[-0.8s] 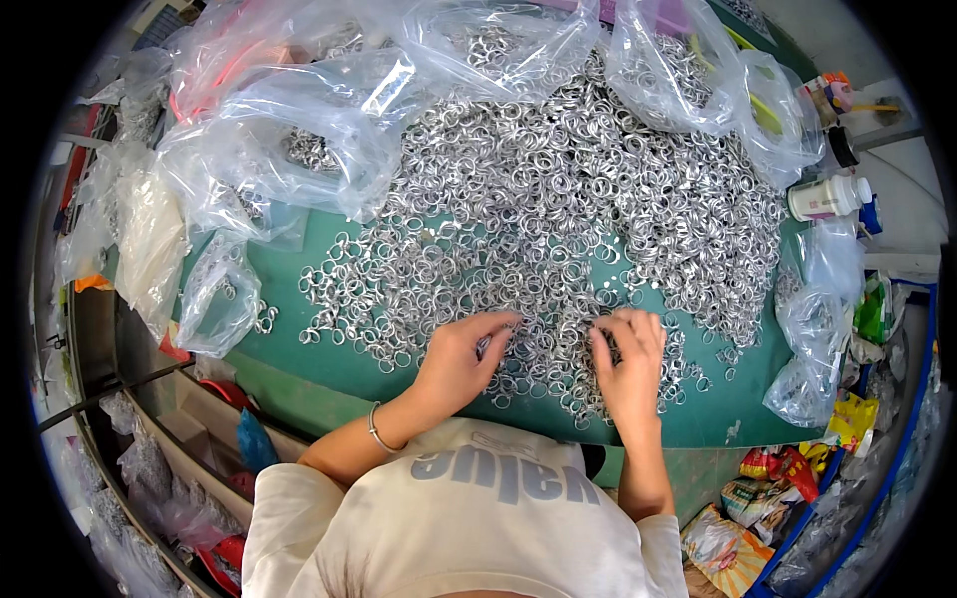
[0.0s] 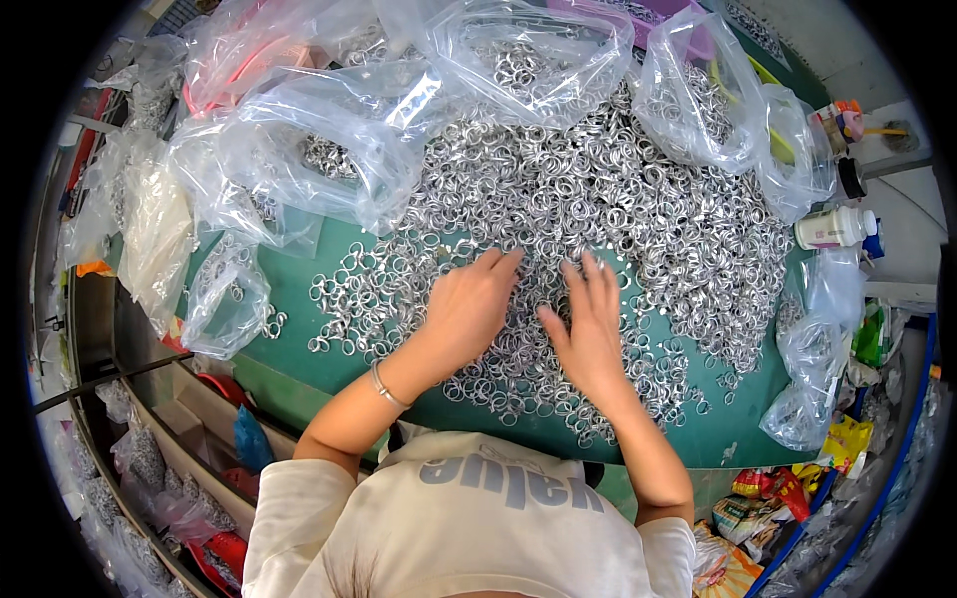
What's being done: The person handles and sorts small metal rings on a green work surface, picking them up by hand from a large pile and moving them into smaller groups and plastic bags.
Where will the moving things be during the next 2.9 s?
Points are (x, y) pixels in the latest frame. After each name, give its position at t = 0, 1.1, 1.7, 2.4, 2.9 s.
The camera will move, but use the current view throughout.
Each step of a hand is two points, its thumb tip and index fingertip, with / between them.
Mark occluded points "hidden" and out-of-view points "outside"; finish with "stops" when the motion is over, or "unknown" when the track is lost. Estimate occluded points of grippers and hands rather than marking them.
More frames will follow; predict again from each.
bunch of small silver metal rings: (550, 284) (547, 268) (540, 269) (508, 319) (474, 324)
left hand: (511, 284)/(518, 266) (519, 268)/(509, 216) (506, 278)/(497, 232) (467, 307)/(480, 262) (457, 340)/(474, 296)
right hand: (546, 310)/(567, 267) (542, 283)/(574, 236) (529, 291)/(551, 242) (526, 369)/(523, 331) (474, 392)/(468, 342)

